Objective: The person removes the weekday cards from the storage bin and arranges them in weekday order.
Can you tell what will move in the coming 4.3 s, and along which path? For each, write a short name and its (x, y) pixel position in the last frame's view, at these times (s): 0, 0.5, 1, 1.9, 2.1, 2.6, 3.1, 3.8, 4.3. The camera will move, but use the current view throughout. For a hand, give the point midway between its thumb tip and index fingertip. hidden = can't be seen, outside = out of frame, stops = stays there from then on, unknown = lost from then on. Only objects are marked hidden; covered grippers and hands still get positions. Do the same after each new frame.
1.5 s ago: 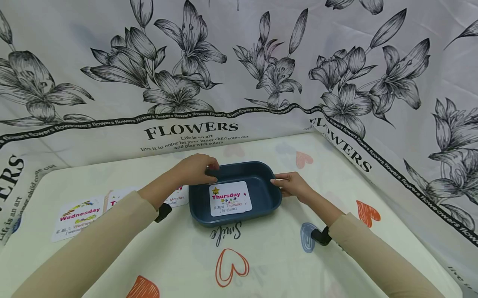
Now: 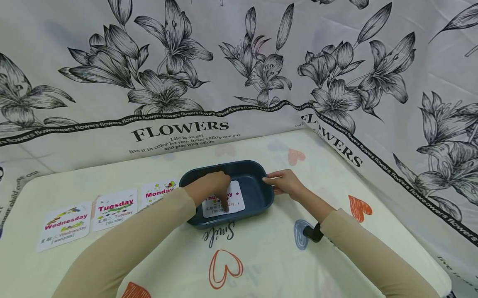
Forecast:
Thursday card: (223, 199) (222, 199) (220, 198) (218, 193) (216, 189) (197, 188) (159, 196) (155, 221) (163, 233)
left hand: (223, 199) (221, 200) (219, 199) (220, 191) (217, 189) (198, 188) (160, 195) (158, 219) (166, 232)

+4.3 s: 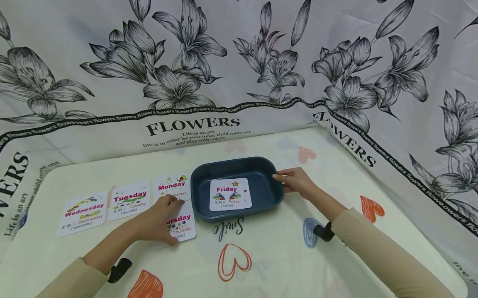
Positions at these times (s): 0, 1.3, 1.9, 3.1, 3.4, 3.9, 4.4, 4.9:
left hand: (177, 224) (172, 198) (209, 180) (240, 179) (232, 187) (227, 194) stops

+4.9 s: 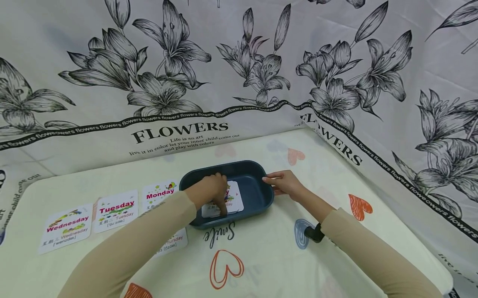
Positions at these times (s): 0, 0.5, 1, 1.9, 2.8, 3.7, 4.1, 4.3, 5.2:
Friday card: (222, 199) (220, 195) (214, 192) (148, 197) (112, 237) (112, 246) (115, 248) stops
left hand: (218, 199) (218, 195) (211, 192) (144, 198) (110, 237) (112, 252) (114, 253) (115, 253) (120, 220)

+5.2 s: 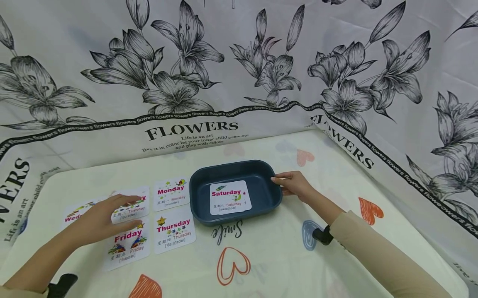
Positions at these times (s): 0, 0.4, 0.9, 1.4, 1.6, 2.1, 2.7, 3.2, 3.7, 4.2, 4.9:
left hand: (133, 213) (163, 192) (192, 179) (209, 176) (217, 175) (230, 177) (228, 191) (229, 197) stops

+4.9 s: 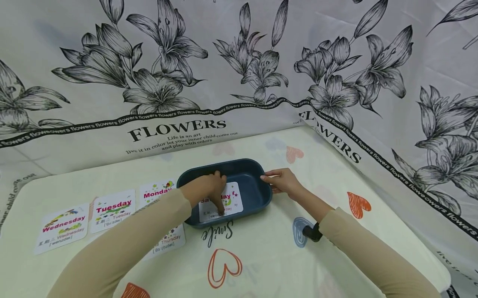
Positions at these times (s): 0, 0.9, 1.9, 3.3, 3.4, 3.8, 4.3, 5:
Saturday card: (219, 201) (220, 201) (220, 201) (214, 203) (213, 203) (211, 203) (214, 200) (209, 196)
left hand: (218, 198) (221, 201) (221, 202) (219, 209) (219, 208) (218, 205) (221, 204) (217, 197)

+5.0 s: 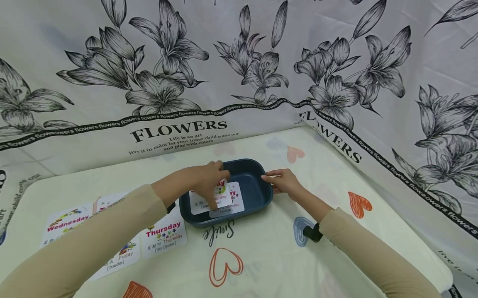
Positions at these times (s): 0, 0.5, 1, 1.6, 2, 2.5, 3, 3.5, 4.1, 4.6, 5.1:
Saturday card: (210, 195) (174, 208) (133, 235) (76, 265) (61, 276) (57, 277) (59, 271) stops
left hand: (218, 196) (185, 210) (146, 237) (91, 266) (75, 273) (70, 270) (71, 269) (81, 248) (192, 183) (228, 186) (228, 194)

